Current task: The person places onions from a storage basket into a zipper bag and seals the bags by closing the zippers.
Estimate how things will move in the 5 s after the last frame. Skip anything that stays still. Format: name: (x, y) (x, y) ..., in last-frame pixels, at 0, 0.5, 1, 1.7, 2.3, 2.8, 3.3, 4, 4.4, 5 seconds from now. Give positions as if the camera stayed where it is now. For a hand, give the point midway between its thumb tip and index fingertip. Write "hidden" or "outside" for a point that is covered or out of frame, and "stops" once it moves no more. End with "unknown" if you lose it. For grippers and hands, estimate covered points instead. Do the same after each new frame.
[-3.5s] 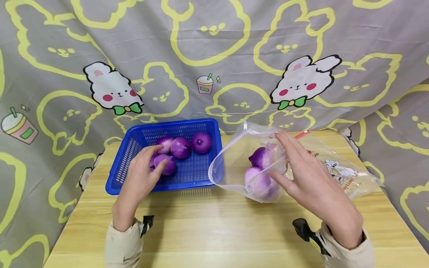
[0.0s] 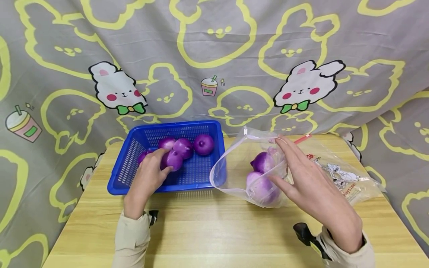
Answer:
clear zipper bag with white slider: (250, 167) (250, 168) (250, 168) (250, 168) (251, 169) (258, 178) (252, 177) (245, 173) (245, 174) (248, 171)
purple onion with pale base: (172, 160) (175, 157) (179, 154) (186, 151) (209, 148) (239, 167) (233, 176) (255, 164) stops
left hand: (171, 159) (174, 158) (177, 155) (184, 157) (207, 155) (237, 174) (237, 173) (206, 179) (219, 175) (212, 172)
right hand: (272, 158) (272, 158) (272, 158) (271, 158) (271, 157) (268, 162) (261, 165) (267, 161) (263, 166) (272, 160)

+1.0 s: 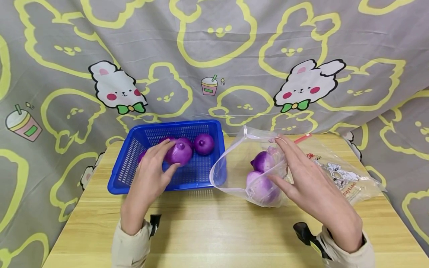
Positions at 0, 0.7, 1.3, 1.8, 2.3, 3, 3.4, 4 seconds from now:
clear zipper bag with white slider: (250, 167) (250, 168) (252, 168) (258, 178) (252, 177) (245, 172) (245, 174) (248, 170)
purple onion with pale base: (179, 153) (186, 151) (209, 147) (239, 166) (233, 175) (255, 163) stops
left hand: (177, 155) (184, 156) (207, 154) (237, 173) (237, 172) (206, 178) (220, 174) (212, 171)
right hand: (272, 157) (271, 158) (271, 157) (268, 161) (261, 164) (267, 160) (263, 165) (272, 160)

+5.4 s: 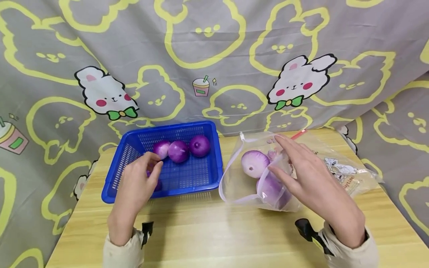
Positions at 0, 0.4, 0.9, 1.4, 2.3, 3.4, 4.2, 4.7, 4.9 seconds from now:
purple onion: (156, 184) (156, 184) (156, 184) (144, 185) (145, 182) (149, 173) (162, 169) (181, 163) (186, 165)
left hand: (159, 162) (147, 167) (144, 172) (145, 179) (148, 178) (153, 172) (167, 169) (185, 167) (191, 169)
right hand: (274, 152) (274, 148) (269, 152) (266, 154) (268, 154) (270, 155) (268, 155) stops

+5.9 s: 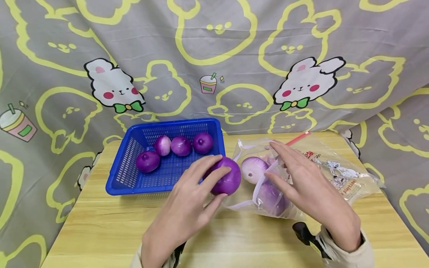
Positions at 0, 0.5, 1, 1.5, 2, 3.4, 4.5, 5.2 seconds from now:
purple onion: (223, 176) (235, 184) (238, 188) (251, 192) stops
left hand: (229, 184) (241, 192) (245, 194) (239, 186) (228, 183) (222, 177) (180, 152) (166, 149)
right hand: (269, 158) (267, 160) (267, 162) (269, 162) (269, 160) (281, 159) stops

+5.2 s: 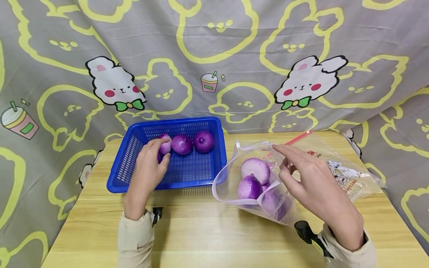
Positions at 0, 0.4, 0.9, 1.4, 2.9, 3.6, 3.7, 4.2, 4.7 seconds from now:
purple onion: (149, 158) (149, 158) (154, 157) (159, 163) (162, 160) (166, 157) (167, 157) (174, 154) (185, 155)
left hand: (167, 148) (161, 149) (155, 155) (156, 159) (162, 159) (167, 156) (169, 155) (174, 154) (187, 156)

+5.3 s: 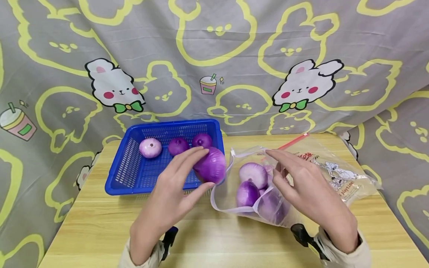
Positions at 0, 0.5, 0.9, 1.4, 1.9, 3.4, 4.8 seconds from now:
clear zipper bag with white slider: (251, 187) (250, 190) (248, 192) (247, 189) (243, 197) (270, 188) (264, 182)
purple onion: (210, 165) (236, 179) (241, 179) (247, 177) (276, 187) stops
left hand: (211, 169) (236, 185) (241, 188) (232, 187) (206, 163) (226, 172) (211, 167)
right hand: (271, 161) (261, 164) (257, 167) (263, 162) (271, 168) (304, 209) (318, 151)

